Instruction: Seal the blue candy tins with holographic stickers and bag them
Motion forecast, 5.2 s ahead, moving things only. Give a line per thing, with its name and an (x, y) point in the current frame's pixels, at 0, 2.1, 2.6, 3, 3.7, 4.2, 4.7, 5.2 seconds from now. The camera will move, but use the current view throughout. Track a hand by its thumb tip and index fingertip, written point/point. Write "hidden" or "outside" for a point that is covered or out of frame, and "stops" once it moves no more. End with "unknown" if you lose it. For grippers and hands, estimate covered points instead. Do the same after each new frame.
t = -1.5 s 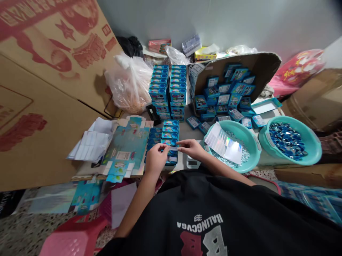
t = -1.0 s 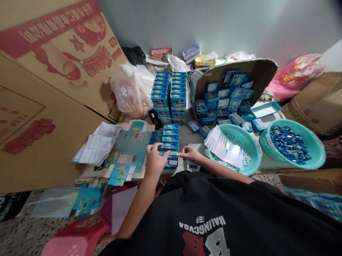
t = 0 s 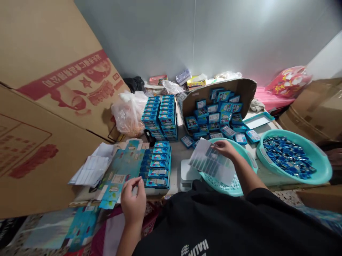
holographic sticker sheet: hidden (146, 192) (163, 172) (158, 174) (161, 159) (205, 167) (206, 158) (206, 158)
holographic sticker strip: hidden hidden hidden hidden (144, 169) (152, 163) (159, 161) (169, 160)
left hand: (143, 180)/(143, 177) (141, 181)/(149, 174) (148, 171)/(151, 163) (148, 170)/(151, 165) (142, 170)/(141, 173) (149, 161)/(146, 163) (156, 158)/(155, 161) (144, 158)/(143, 161)

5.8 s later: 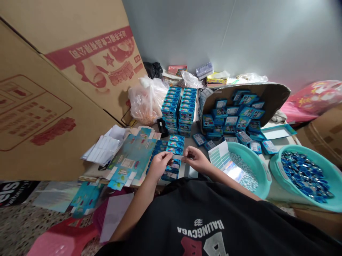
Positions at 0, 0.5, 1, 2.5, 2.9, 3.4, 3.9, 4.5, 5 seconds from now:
holographic sticker sheet: (226, 162) (226, 162) (226, 162) (219, 177) (205, 177) (200, 167) (228, 170) (232, 165) (232, 165)
holographic sticker strip: hidden hidden hidden hidden hidden (195, 162) (174, 148) (178, 149) (178, 151)
left hand: (174, 153)/(173, 158) (174, 153)/(175, 155) (171, 153)/(167, 148) (205, 164)/(219, 158) (191, 165)/(198, 163) (188, 174)/(194, 176) (168, 147)/(160, 144) (175, 144)/(170, 145) (173, 147)/(169, 143)
right hand: (180, 160)/(186, 157) (179, 159)/(186, 157) (178, 161)/(187, 163) (215, 160)/(211, 161) (205, 161)/(201, 159) (211, 153)/(207, 150) (229, 155)/(229, 146) (181, 148)/(185, 145) (181, 152)/(189, 154)

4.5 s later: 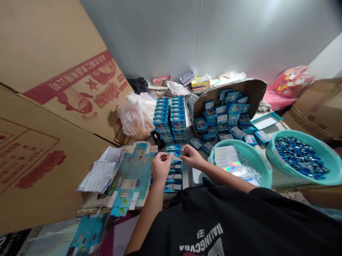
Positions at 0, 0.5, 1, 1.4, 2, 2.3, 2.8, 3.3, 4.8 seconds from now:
holographic sticker sheet: (231, 163) (231, 163) (230, 166) (231, 166) (205, 171) (198, 177) (194, 175) (189, 176) (193, 187)
left hand: (172, 154)/(168, 156) (172, 157)/(167, 154) (156, 166)/(153, 166) (165, 163)/(161, 160) (191, 165)/(194, 162) (180, 164)/(185, 159) (176, 167)/(183, 160) (179, 157)/(180, 156) (182, 174)/(185, 171)
right hand: (179, 157)/(183, 153) (180, 160)/(188, 160) (236, 162)/(240, 160) (239, 156)/(238, 157) (201, 160)/(196, 157) (199, 162)/(198, 166) (196, 161)/(195, 164) (185, 156)/(188, 157) (193, 168)/(182, 170)

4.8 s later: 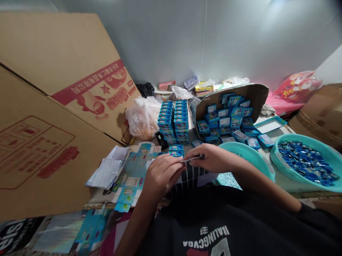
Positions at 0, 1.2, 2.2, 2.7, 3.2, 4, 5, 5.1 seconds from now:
holographic sticker sheet: (190, 176) (191, 178) (198, 157) (227, 164) (229, 160) stops
holographic sticker strip: hidden hidden (179, 168) (169, 159) (176, 152) (178, 150) (178, 153) (176, 152)
left hand: (182, 169)/(185, 166) (181, 172)/(188, 165) (178, 171)/(177, 171) (166, 157)/(160, 157) (172, 148)/(168, 151) (175, 148)/(173, 151) (175, 151)/(169, 152) (170, 150)/(166, 153)
right hand: (192, 163)/(182, 165) (189, 165)/(188, 168) (212, 141)/(208, 141) (234, 150)/(236, 146) (178, 152)/(179, 154) (181, 148)/(181, 150) (180, 152)/(189, 158) (188, 151)/(195, 158)

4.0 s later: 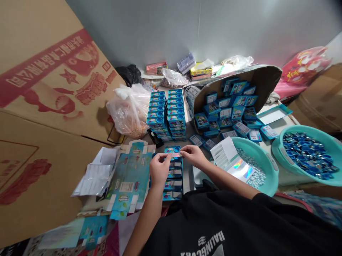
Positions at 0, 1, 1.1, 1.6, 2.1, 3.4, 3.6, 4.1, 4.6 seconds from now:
holographic sticker sheet: (232, 161) (232, 161) (232, 161) (226, 161) (235, 157) hidden (225, 152) (308, 146) hidden
holographic sticker strip: hidden hidden hidden hidden hidden (201, 204) (179, 198) (161, 163) (172, 157)
left hand: (172, 153)/(169, 155) (172, 154)/(164, 155) (166, 154)/(161, 156) (149, 173)/(146, 172) (180, 181)/(179, 175) (190, 210)/(196, 220) (168, 193)/(162, 195) (164, 160)/(153, 152) (171, 156)/(167, 152)
right hand: (179, 153)/(179, 154) (178, 156)/(188, 162) (187, 153)/(194, 161) (234, 159)/(239, 153) (246, 155)/(245, 158) unknown

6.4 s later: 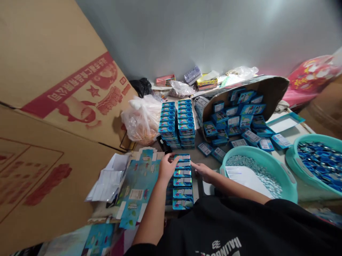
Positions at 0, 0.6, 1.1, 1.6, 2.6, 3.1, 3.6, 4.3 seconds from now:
clear plastic bag: hidden (141, 188) (127, 195) (171, 223) (188, 195) (191, 190) (193, 187) (187, 192)
left hand: (176, 157)/(174, 154) (148, 199)/(145, 195) (109, 214)/(117, 206) (140, 222)/(153, 210) (158, 207)/(163, 203) (158, 189)/(163, 193) (159, 182)/(160, 190) (149, 184)/(156, 189)
right hand: (189, 162)/(194, 167) (197, 172)/(203, 179) (206, 173)/(210, 174) (191, 193)/(185, 168) (205, 170)/(214, 187) (221, 176)/(221, 177) (235, 187)/(226, 184) (221, 187)/(206, 176)

